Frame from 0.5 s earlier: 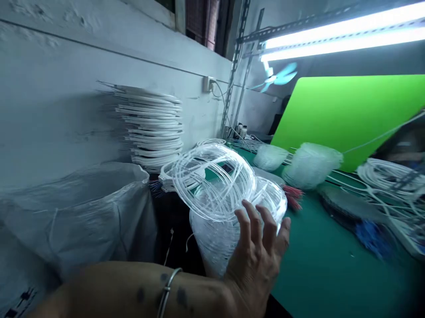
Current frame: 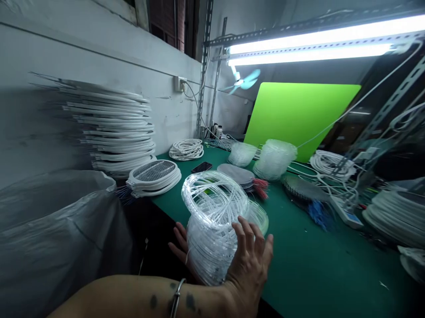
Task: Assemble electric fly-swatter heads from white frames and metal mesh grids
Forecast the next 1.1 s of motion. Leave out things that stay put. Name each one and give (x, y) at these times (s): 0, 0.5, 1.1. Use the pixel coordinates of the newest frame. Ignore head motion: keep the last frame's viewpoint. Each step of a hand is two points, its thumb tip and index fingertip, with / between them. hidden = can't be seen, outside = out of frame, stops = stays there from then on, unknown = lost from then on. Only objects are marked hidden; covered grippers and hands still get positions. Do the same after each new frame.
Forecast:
stack of clear plastic oval rings: (218, 226) (219, 231) (219, 235)
left hand: (264, 257)/(275, 235) (262, 268)/(267, 245) (257, 276)/(259, 259)

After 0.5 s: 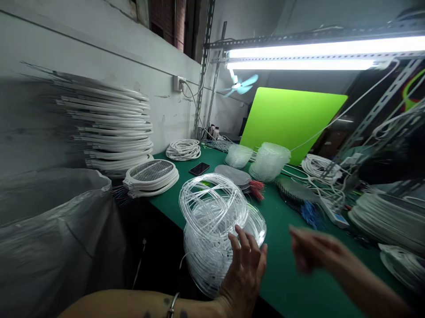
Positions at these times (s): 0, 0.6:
left hand: (261, 267)/(265, 245) (257, 275)/(258, 259)
right hand: (283, 219)/(279, 233) (219, 187)/(217, 188)

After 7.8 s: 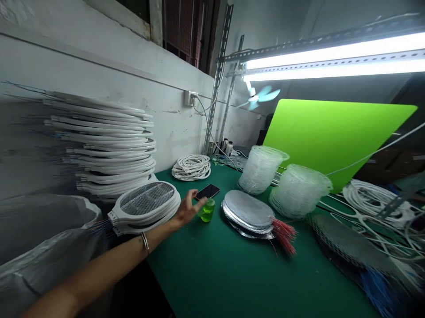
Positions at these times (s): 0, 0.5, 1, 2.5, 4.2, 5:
white oval swatter frame: hidden hidden (200, 143) (223, 278) (228, 282) (228, 282)
white oval swatter frame: hidden hidden (200, 145) outside outside outside
oval metal mesh grid with blue wire: hidden hidden hidden (353, 237) (361, 229) (344, 309)
left hand: (205, 197)/(198, 189) (201, 164)/(199, 161) (200, 149)/(199, 147) outside/(270, 314) unknown

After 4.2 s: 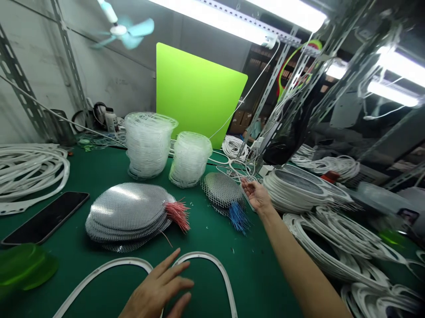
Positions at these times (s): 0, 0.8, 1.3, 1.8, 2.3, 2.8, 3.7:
oval metal mesh grid with blue wire: (224, 185) outside outside outside outside outside outside
right hand: (247, 177)/(246, 181) outside/(217, 299) unknown

